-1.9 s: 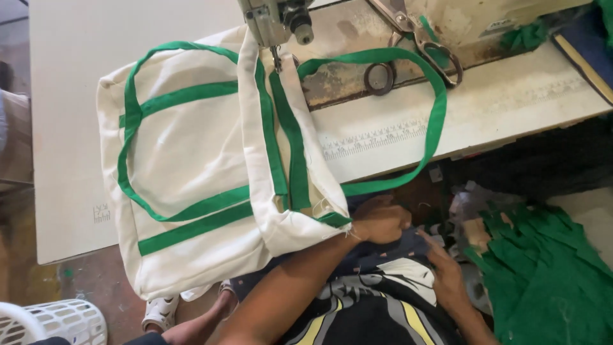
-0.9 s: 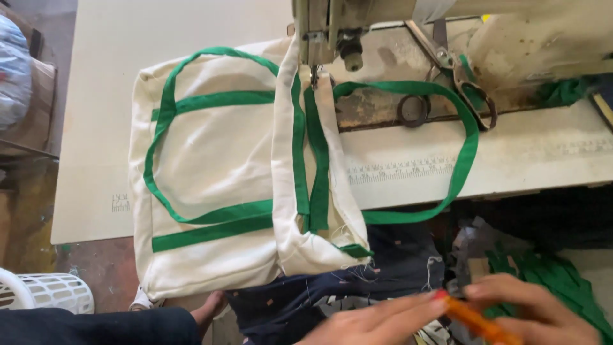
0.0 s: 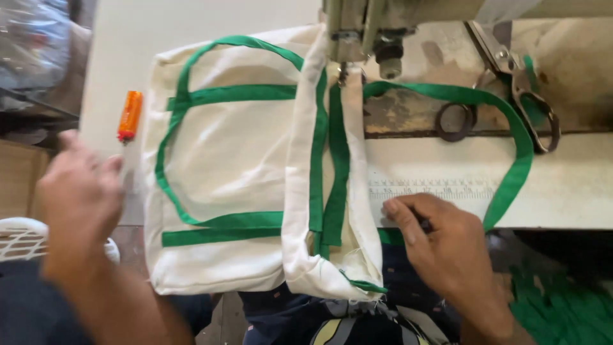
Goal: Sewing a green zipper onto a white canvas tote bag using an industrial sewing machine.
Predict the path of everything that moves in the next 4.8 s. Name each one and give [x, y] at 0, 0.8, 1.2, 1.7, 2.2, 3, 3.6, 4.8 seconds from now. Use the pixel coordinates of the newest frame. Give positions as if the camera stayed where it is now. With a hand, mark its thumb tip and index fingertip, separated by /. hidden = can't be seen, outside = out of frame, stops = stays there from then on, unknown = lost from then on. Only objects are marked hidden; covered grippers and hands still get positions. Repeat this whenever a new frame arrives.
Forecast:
white canvas tote bag with green straps and zipper: [259, 163] [253, 156] [247, 153] [251, 152] [250, 151] [246, 158] [250, 156] [259, 169]
left hand: [119, 163]/[88, 139] [347, 183]/[346, 154] [344, 169]/[346, 140] [346, 177]/[356, 140] [348, 172]/[353, 140] [343, 153]/[343, 109] [339, 167]/[345, 126] [329, 299]/[327, 301]
right hand: [394, 206]/[393, 207] [371, 252]/[371, 266] [364, 255]/[364, 255] [352, 237]/[368, 234] [424, 86]/[414, 77] [348, 168]/[348, 116] [351, 166]/[348, 116] [396, 236]/[387, 173]

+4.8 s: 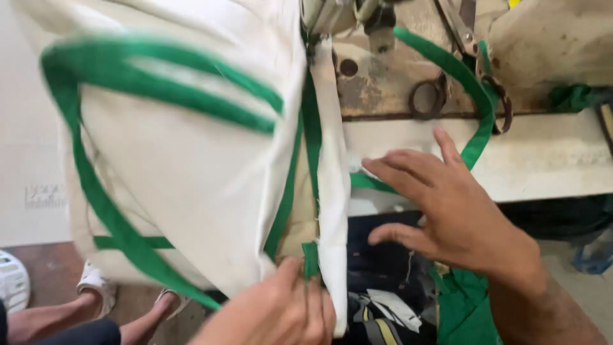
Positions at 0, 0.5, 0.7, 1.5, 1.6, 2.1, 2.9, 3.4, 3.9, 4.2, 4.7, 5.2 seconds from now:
white canvas tote bag with green straps and zipper: [211, 158] [203, 167] [201, 170] [205, 148] [202, 145] [203, 147] [197, 149] [194, 134] [193, 141] [196, 139] [197, 135] [201, 114]
left hand: [306, 299]/[303, 301] [312, 326]/[300, 337] [345, 339]/[313, 322] [313, 216]/[320, 189] [317, 213]/[327, 185] [300, 206]/[308, 185] [296, 210]/[313, 192] [324, 172]/[320, 135] [323, 177]/[316, 132] [323, 178]/[305, 140] [321, 186]/[314, 142] [316, 165]/[311, 123]
right hand: [374, 224]/[362, 157] [388, 242]/[400, 197] [324, 234]/[347, 234] [325, 231]/[343, 235] [326, 235]/[348, 238] [336, 253]/[356, 238] [329, 242]/[335, 245] [328, 251]/[336, 255] [317, 193]/[322, 122] [317, 197]/[322, 124] [315, 198]/[320, 122] [317, 183]/[315, 112]

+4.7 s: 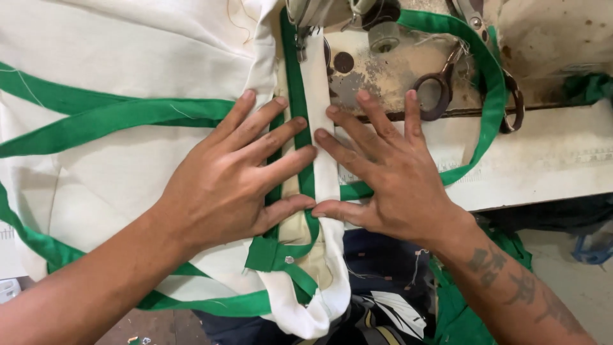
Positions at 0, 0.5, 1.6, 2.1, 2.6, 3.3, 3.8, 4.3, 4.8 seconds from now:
white canvas tote bag with green straps and zipper: [172, 153] [175, 127] [155, 96] [165, 133] [153, 120] [159, 119] [169, 110] [166, 103] [167, 112]
left hand: [318, 203]/[308, 155] [312, 181]/[304, 132] [255, 209]/[270, 209] [294, 217]/[284, 152] [268, 127]/[278, 127] [279, 153]/[305, 112] [304, 161]/[310, 112] [301, 158]/[306, 111] [300, 163]/[304, 116]
right hand: [312, 212]/[314, 131] [313, 195]/[308, 118] [326, 118]/[308, 58] [346, 258]/[323, 225] [337, 190]/[366, 162] [329, 193]/[336, 187] [334, 199]/[334, 182] [324, 207]/[325, 197] [398, 103]/[370, 110]

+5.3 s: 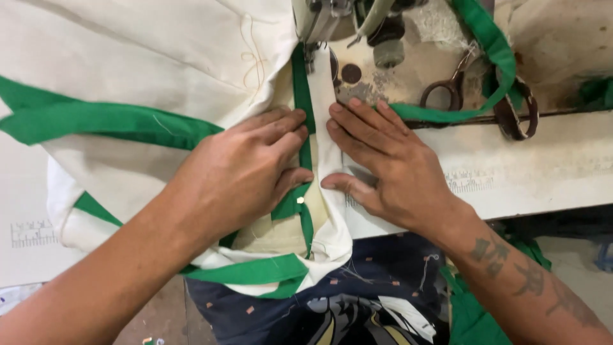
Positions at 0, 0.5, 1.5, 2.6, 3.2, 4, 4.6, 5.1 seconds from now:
white canvas tote bag with green straps and zipper: [177, 129] [182, 136] [181, 92] [175, 120] [177, 110] [170, 102] [171, 115] [179, 94]
left hand: [310, 173]/[302, 132] [309, 176]/[296, 129] [302, 131]/[303, 95] [355, 282]/[345, 283] [302, 173]/[316, 114] [314, 168]/[313, 115] [313, 178]/[308, 121] [307, 161]/[302, 107]
right hand: [323, 182]/[325, 125] [321, 184]/[318, 135] [326, 148]/[311, 100] [344, 248]/[322, 218] [346, 232]/[321, 215] [370, 246]/[325, 198] [323, 176]/[318, 119] [323, 160]/[316, 102]

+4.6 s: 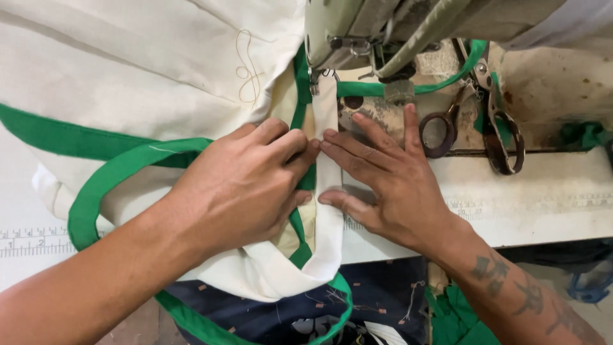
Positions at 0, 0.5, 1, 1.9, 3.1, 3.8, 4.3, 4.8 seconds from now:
white canvas tote bag with green straps and zipper: [172, 129] [182, 108] [174, 95] [178, 108] [175, 115] [171, 71] [162, 131] [144, 121]
left hand: [311, 201]/[310, 144] [306, 183]/[304, 129] [302, 156]/[295, 113] [352, 218]/[335, 203] [301, 207]/[326, 161] [306, 164]/[296, 131] [367, 259]/[356, 249] [303, 205]/[318, 167]
right hand: [320, 199]/[320, 143] [321, 183]/[319, 126] [321, 153]/[318, 95] [336, 217]/[327, 200] [339, 216]/[320, 195] [338, 167]/[316, 151] [353, 226]/[323, 203] [485, 161]/[438, 158]

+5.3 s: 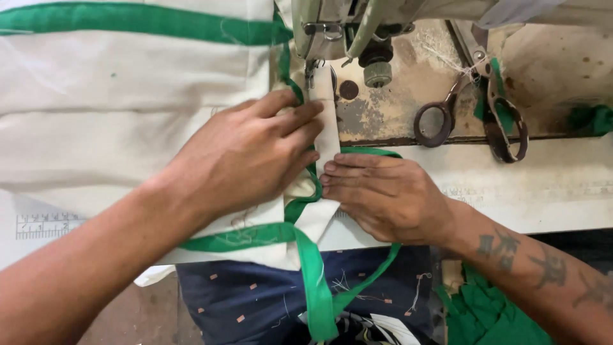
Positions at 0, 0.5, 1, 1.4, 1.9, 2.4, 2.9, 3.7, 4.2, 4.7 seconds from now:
white canvas tote bag with green straps and zipper: [158, 120] [163, 120] [173, 124] [170, 117] [161, 99] [157, 127] [159, 132] [154, 140] [169, 124] [168, 113]
left hand: [316, 167]/[321, 129] [306, 176]/[320, 132] [306, 182]/[321, 130] [302, 170]/[318, 120] [307, 216]/[323, 127] [332, 233]/[326, 221] [302, 171]/[317, 107] [298, 176]/[320, 125] [288, 181]/[319, 144] [279, 158]/[312, 122]
right hand: [333, 208]/[321, 195] [328, 154]/[322, 106] [316, 183]/[313, 115] [323, 172]/[314, 111] [328, 158]/[314, 96] [338, 196]/[318, 180] [334, 185]/[310, 165] [350, 211]/[349, 193] [314, 198]/[318, 134] [314, 174]/[310, 115]

